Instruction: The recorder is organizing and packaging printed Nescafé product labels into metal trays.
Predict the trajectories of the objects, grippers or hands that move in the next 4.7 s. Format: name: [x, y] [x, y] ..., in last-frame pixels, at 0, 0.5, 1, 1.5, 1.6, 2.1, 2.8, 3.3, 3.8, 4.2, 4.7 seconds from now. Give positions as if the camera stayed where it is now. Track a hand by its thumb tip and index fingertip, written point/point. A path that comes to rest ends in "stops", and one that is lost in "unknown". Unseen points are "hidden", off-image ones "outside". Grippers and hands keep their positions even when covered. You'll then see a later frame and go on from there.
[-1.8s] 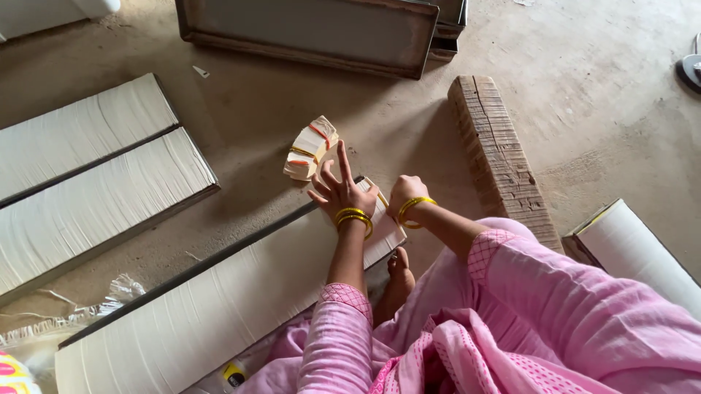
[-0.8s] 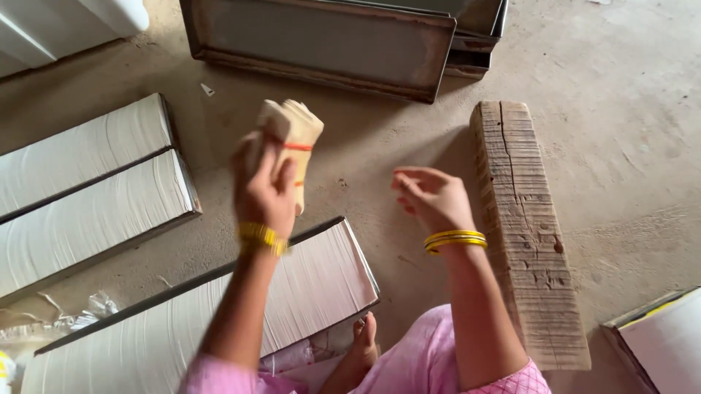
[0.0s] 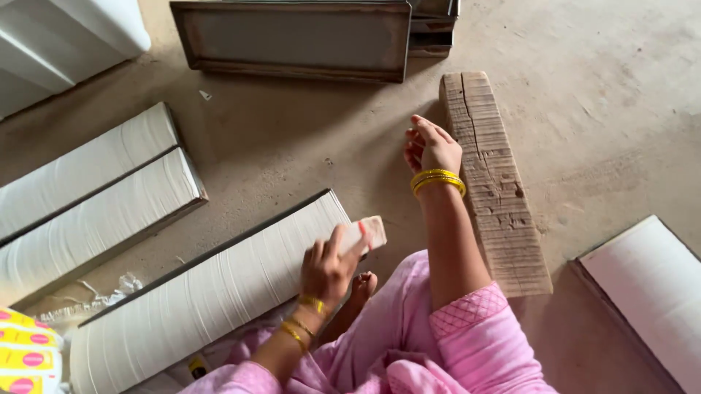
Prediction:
rubber-banded bundle of paper blanks: [359, 238] [314, 162] [322, 187] [279, 156] [284, 174] [298, 174] stops
metal tray packed with white-edged labels: [208, 298] [208, 298] [208, 298] [208, 298] [208, 298] [269, 293] [268, 289] [271, 263] [274, 286] [263, 289] [248, 304]
left hand: [355, 254]/[367, 235] [310, 192]/[302, 168] [323, 199]/[323, 176] [300, 184]/[289, 164] [299, 199]/[291, 177] [115, 356]/[125, 367] [128, 354]/[117, 366] [131, 345]/[109, 349] [129, 351]/[132, 343] [163, 325]/[154, 317] [277, 256]/[267, 243]
right hand: [415, 122]/[412, 124] [407, 129]/[402, 130] [385, 144]/[379, 143] [369, 153]/[362, 154] [344, 181]/[344, 185] [375, 208]/[383, 202] [393, 213]/[405, 200] [403, 209]/[422, 177] [390, 189]/[397, 190] [394, 198]/[398, 201] [381, 212]/[375, 214]

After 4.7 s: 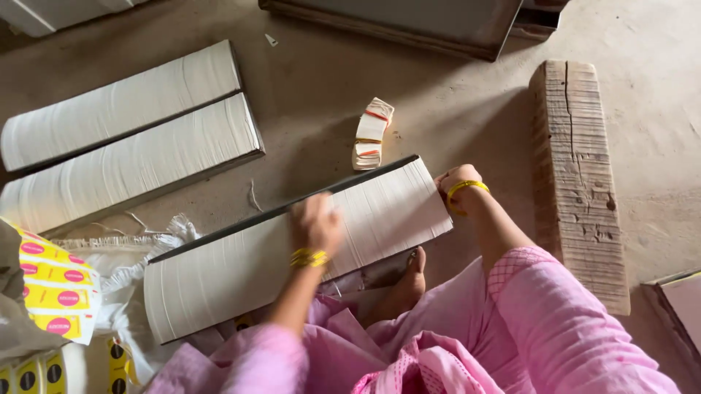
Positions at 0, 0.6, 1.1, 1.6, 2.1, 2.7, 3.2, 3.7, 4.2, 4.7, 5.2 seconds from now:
metal tray packed with white-edged labels: [296, 252] [277, 243] [277, 238] [277, 240] [273, 255] [275, 245] [346, 244] [355, 235] [325, 231] [287, 243] [278, 232]
left hand: [335, 210]/[326, 195] [384, 170]/[381, 156] [422, 169]/[393, 133] [428, 170]/[387, 127] [404, 159]/[392, 162] [389, 169]/[372, 147] [178, 269]/[174, 263] [184, 266]/[174, 273] [216, 233]/[196, 216] [341, 175]/[323, 153] [372, 163]/[353, 134]
right hand: [443, 187]/[435, 188] [425, 174]/[430, 175] [414, 175]/[415, 177] [413, 166]/[419, 171] [404, 173]/[407, 177] [412, 174]/[410, 176] [458, 170]/[456, 173] [469, 167]/[469, 168] [450, 166]/[445, 168] [421, 163]/[428, 165] [413, 156]/[420, 159]

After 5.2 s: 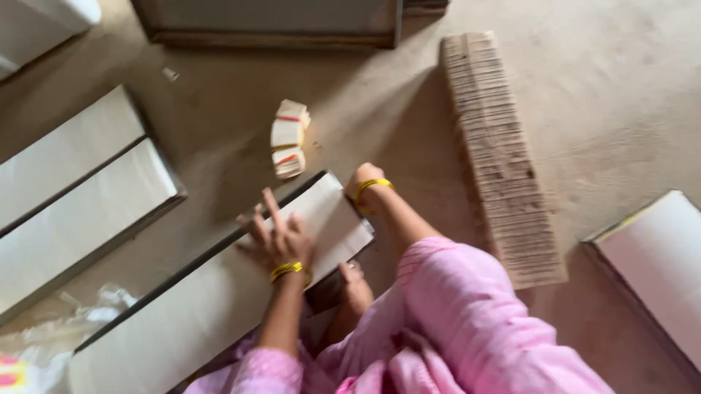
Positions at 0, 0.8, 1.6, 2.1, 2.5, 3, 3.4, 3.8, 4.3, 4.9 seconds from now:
metal tray packed with white-edged labels: [225, 298] [229, 284] [275, 287] [273, 304] stops
left hand: [294, 216]/[264, 190] [344, 182]/[300, 153] [129, 335]/[126, 325] outside outside outside outside outside outside outside
right hand: [345, 187]/[356, 187] [341, 186]/[357, 187] [394, 162]/[393, 168] unknown

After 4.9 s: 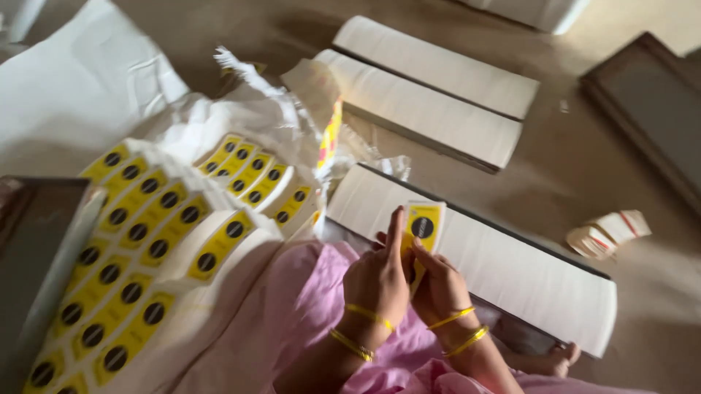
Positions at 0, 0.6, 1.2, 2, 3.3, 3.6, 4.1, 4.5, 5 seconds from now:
small stack of yellow Nescafé labels: [419, 243] [376, 214] [338, 193] [290, 141] [439, 333] [340, 313] [334, 317] [350, 312] [462, 302]
left hand: [395, 246]/[383, 204] [240, 157]/[260, 145] [248, 159]/[254, 147] [254, 131]/[255, 118] [404, 312]/[437, 305] [312, 308]/[312, 289] [299, 336]/[296, 298] [334, 320]/[344, 291] [423, 287]/[432, 281]
right hand: [425, 240]/[395, 233] [365, 222]/[355, 208] [328, 202]/[321, 193] [289, 148]/[296, 148] [414, 339]/[408, 326] [358, 310]/[356, 299] [357, 320]/[354, 304] [362, 313]/[361, 294] [460, 303]/[467, 270]

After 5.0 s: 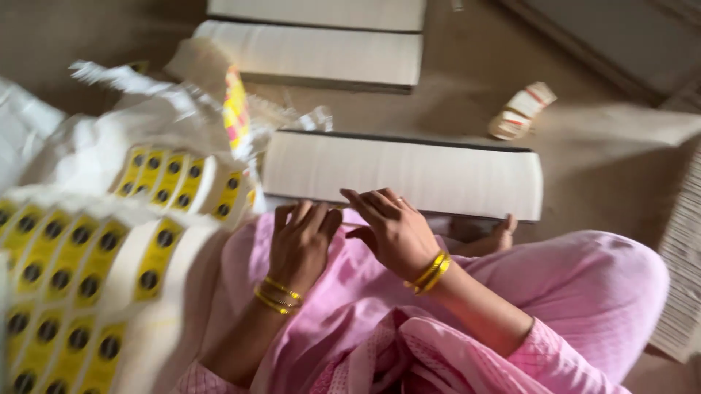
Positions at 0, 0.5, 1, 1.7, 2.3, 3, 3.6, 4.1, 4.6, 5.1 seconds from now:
small stack of yellow Nescafé labels: [346, 224] [576, 160] [632, 281] [623, 260] [653, 284] [654, 275] [668, 99] [559, 148] [537, 184] [542, 175]
left hand: [326, 224]/[332, 215] [551, 140]/[559, 140] [605, 255]/[619, 256] [590, 227]/[605, 215] [628, 263]/[663, 257] [624, 254]/[636, 255] [670, 89]/outside [552, 161]/[538, 110] [549, 161]/[545, 121] [562, 154]/[556, 95]
right hand: [359, 225]/[350, 193] [631, 176]/[620, 150] outside [638, 289]/[650, 275] outside [671, 288]/[693, 267] [671, 97]/[679, 82] [569, 147]/[567, 147] [536, 168]/[538, 167] [543, 166]/[546, 168]

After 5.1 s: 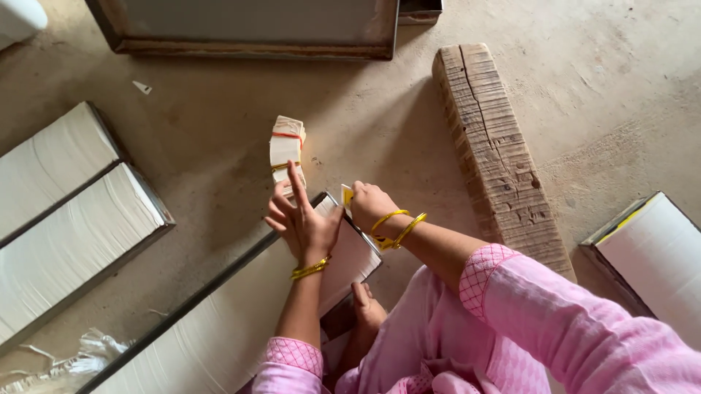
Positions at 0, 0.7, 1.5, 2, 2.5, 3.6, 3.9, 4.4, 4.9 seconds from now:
small stack of yellow Nescafé labels: [356, 208] [366, 214] [369, 212] [359, 202] [363, 202] [366, 222] [370, 215] [352, 201] [355, 201]
right hand: [350, 202]/[355, 197] [349, 201]/[357, 198] [353, 200]/[360, 192] [381, 228]/[373, 203] [380, 231]/[375, 233] [343, 188]/[344, 186] [341, 186]/[340, 184] [367, 206]/[370, 201] [374, 220]/[380, 209]

